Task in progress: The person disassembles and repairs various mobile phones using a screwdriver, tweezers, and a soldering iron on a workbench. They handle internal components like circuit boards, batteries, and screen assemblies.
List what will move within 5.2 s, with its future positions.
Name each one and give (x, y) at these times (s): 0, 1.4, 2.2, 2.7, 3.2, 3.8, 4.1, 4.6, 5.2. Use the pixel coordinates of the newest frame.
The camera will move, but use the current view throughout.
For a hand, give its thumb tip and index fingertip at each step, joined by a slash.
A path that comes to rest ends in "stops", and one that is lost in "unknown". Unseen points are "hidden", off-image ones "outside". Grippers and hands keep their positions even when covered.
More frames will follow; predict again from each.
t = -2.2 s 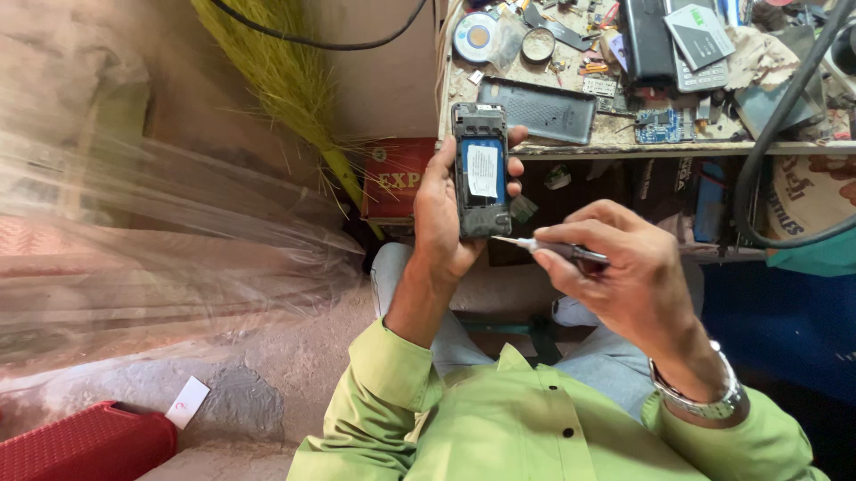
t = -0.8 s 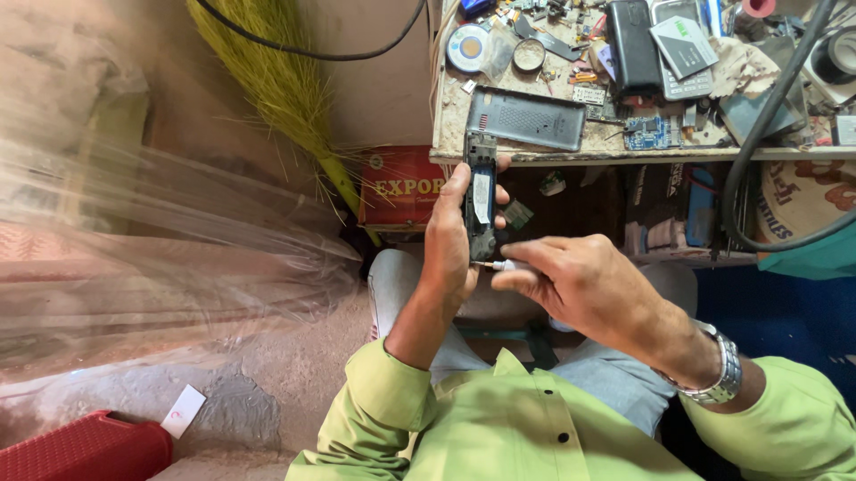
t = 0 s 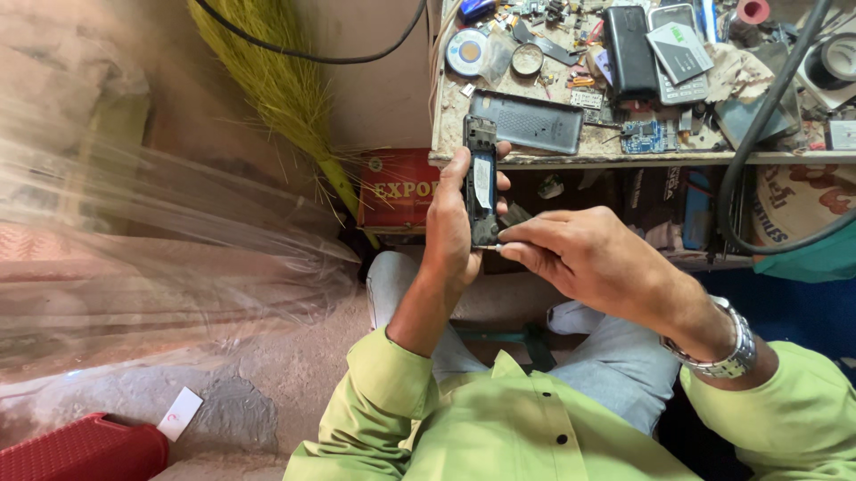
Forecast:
black keypad phone without back cover: (481, 183) (452, 188) (467, 170) (468, 173) (472, 179) (473, 183) (476, 185) (478, 181) (481, 174)
small screwdriver: (502, 247) (610, 130) (591, 143) (546, 247) (531, 247) (519, 246) (530, 249) (524, 241) (545, 237)
left hand: (454, 150)/(501, 145) (414, 157)/(459, 142) (433, 154)/(480, 133) (431, 154)/(476, 125) (441, 164)/(485, 137) (443, 171)/(481, 141) (448, 174)/(484, 147) (451, 167)/(486, 138) (453, 161)/(487, 129)
right hand: (502, 259)/(503, 240) (584, 133)/(579, 116) (582, 153)/(589, 121) (534, 252)/(531, 227) (531, 263)/(522, 242) (520, 267)/(516, 245) (523, 266)/(523, 244) (521, 250)/(525, 238) (527, 259)/(528, 210)

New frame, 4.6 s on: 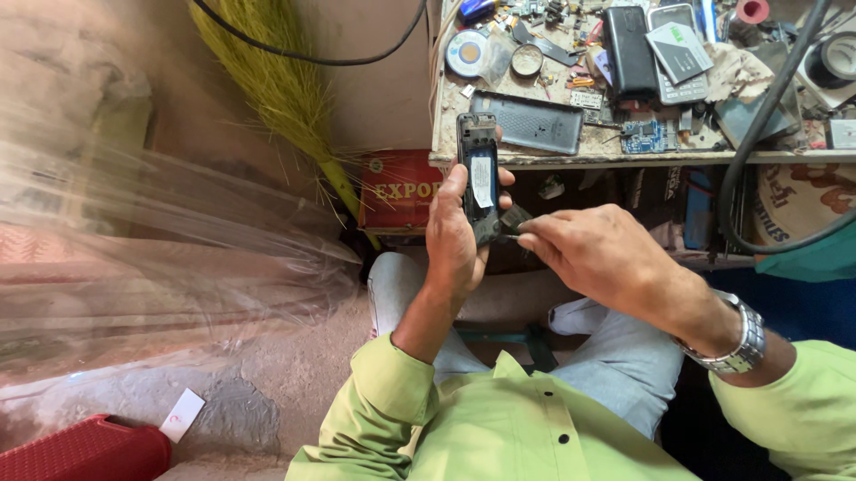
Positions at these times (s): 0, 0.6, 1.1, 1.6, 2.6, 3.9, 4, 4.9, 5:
black keypad phone without back cover: (480, 180) (483, 173) (485, 167) (475, 168) (460, 185) (529, 246) stops
small screwdriver: (527, 239) (547, 235) (555, 230) (563, 222) (580, 108) (595, 128) stops
left hand: (454, 166)/(488, 138) (456, 160)/(489, 129) (456, 152)/(490, 124) (444, 153)/(483, 123) (430, 169)/(473, 142) (533, 240)/(517, 170) (534, 240)/(519, 172) (534, 237)/(527, 176) (533, 240)/(525, 179)
right hand: (524, 249)/(527, 237) (529, 257)/(530, 209) (536, 243)/(535, 215) (547, 233)/(544, 210) (559, 113)/(562, 109) (605, 255)/(607, 241) (716, 204)/(717, 201) (684, 133)/(708, 136) (692, 130)/(714, 124)

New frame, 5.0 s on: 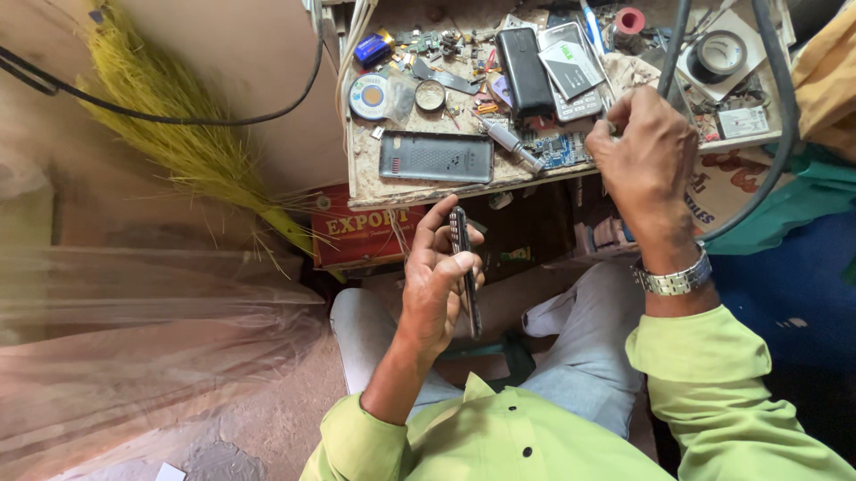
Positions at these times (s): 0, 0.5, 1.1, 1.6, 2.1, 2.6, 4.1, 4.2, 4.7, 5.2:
black keypad phone without back cover: (465, 271) (456, 271) (460, 261) (464, 254) (460, 257) (461, 260) (457, 269) (463, 273) (460, 272) (456, 268)
metal utility knife with red slider: (610, 124) (653, 24) (588, 194) (555, 242) (539, 259) (521, 295) (531, 279) (526, 291) (531, 292) (522, 326)
left hand: (467, 262)/(453, 201) (455, 259)/(441, 203) (472, 247)/(437, 196) (487, 245)/(452, 193) (482, 250)/(446, 199) (481, 251)/(441, 204) (473, 258)/(452, 219) (476, 256)/(455, 217) (452, 236)/(443, 206) (459, 232)/(439, 207)
right hand: (602, 124)/(620, 116) (697, 52)/(697, 41) (628, 203)/(614, 198) (531, 224)/(524, 209) (507, 242)/(498, 217) (483, 256)/(481, 236) (493, 258)/(483, 233) (488, 264)/(485, 238) (497, 269)/(487, 245) (485, 296)/(479, 275)

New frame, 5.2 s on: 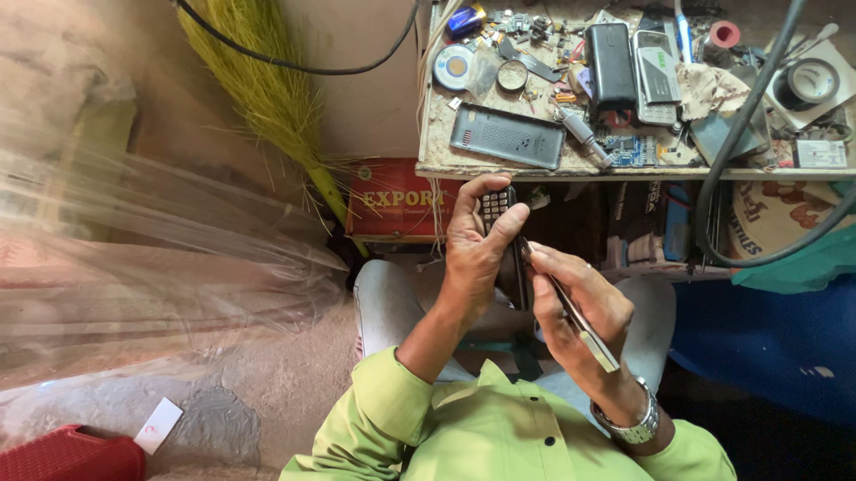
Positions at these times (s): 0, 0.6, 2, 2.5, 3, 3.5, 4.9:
black keypad phone without back cover: (508, 247) (504, 249) (506, 249) (507, 250) (503, 249) (501, 250) (570, 253)
metal utility knife with red slider: (572, 311) (588, 301) (579, 315) (575, 316) (557, 324) (570, 297) (581, 286)
left hand: (520, 212)/(504, 184) (512, 210)/(500, 187) (515, 209)/(504, 187) (512, 208)/(502, 186) (512, 209)/(498, 188) (505, 212)/(494, 192) (587, 282)/(574, 209)
right hand: (539, 276)/(538, 255) (552, 271)/(541, 251) (547, 288)/(541, 266) (540, 283)/(538, 257) (527, 278)/(530, 259) (537, 274)/(531, 252) (534, 307)/(542, 305)

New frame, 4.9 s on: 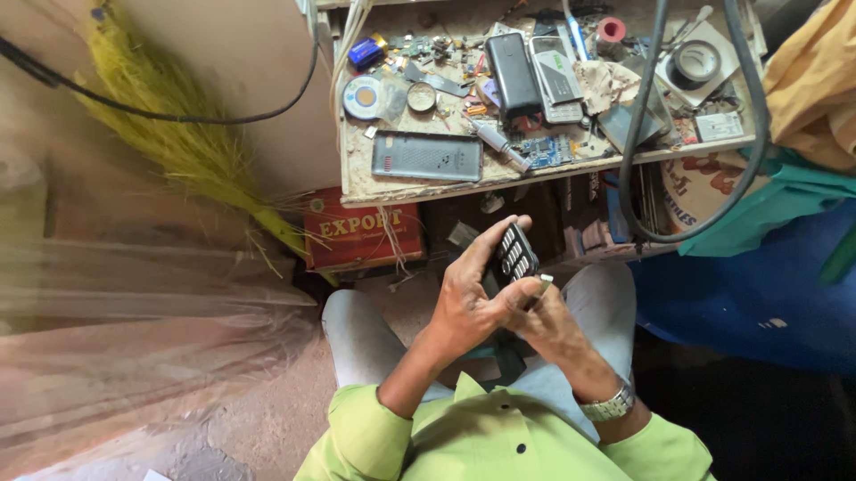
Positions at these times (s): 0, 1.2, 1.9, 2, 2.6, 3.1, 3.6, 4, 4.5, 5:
black keypad phone without back cover: (514, 259) (441, 270) (441, 269) (440, 268) (434, 270) (435, 268) (446, 257) (452, 258) (456, 260) (459, 264)
metal utility knife with red slider: (540, 285) hidden hidden hidden hidden hidden hidden (665, 110) stops
metal tweezers: hidden hidden hidden hidden hidden hidden (691, 59) (550, 238) (555, 249) (553, 248)
stained beige cleaning cloth: (607, 83) (607, 83) (607, 83) (607, 83) (607, 83) (592, 106) stops
left hand: (534, 284)/(510, 216) (462, 285)/(442, 238) (461, 282)/(442, 235) (458, 281)/(439, 234) (452, 283)/(434, 235) (454, 282)/(434, 234) (467, 273)/(443, 222) (478, 268)/(438, 216) (486, 270)/(436, 219) (485, 273)/(435, 224)
right hand: (498, 313)/(507, 309) (630, 44)/(626, 41) (610, 67)/(612, 61) (592, 96)/(601, 83) (693, 29)/(675, 25) (598, 68)/(607, 61) (748, 37)/(723, 36) (527, 236)/(533, 232) (528, 243)/(535, 239) (521, 246)/(528, 242)

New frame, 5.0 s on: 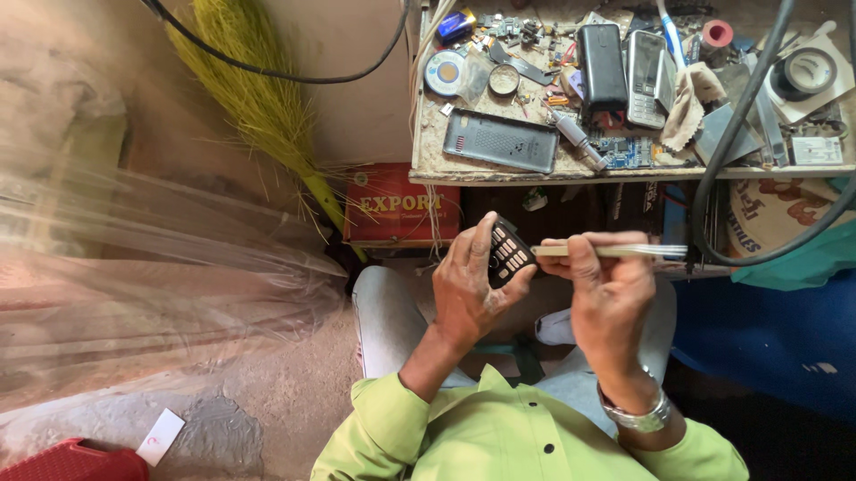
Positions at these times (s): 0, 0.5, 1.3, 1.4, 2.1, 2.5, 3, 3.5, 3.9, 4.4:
black keypad phone without back cover: (506, 254) (512, 256) (517, 258) (519, 259) (516, 253) (527, 264) (535, 222) (523, 225) (528, 226) (518, 230)
metal tweezers: (610, 250) (597, 247) (615, 241) (613, 242) (639, 230) (567, 248) (596, 226) (569, 260) (571, 262) (563, 268)
left hand: (530, 267)/(489, 210) (538, 274)/(500, 214) (543, 287)/(513, 216) (544, 287)/(516, 215) (536, 280)/(516, 208) (548, 303)/(555, 227) (509, 236)/(446, 159) (532, 273)/(506, 175) (536, 287)/(509, 179) (522, 274)/(500, 179)
right hand: (577, 244)/(583, 241) (565, 240)/(563, 240) (592, 231)/(588, 230) (583, 231)/(584, 230) (621, 222)/(605, 215) (567, 276)/(545, 268) (577, 271)/(555, 235) (520, 307)/(526, 265) stops

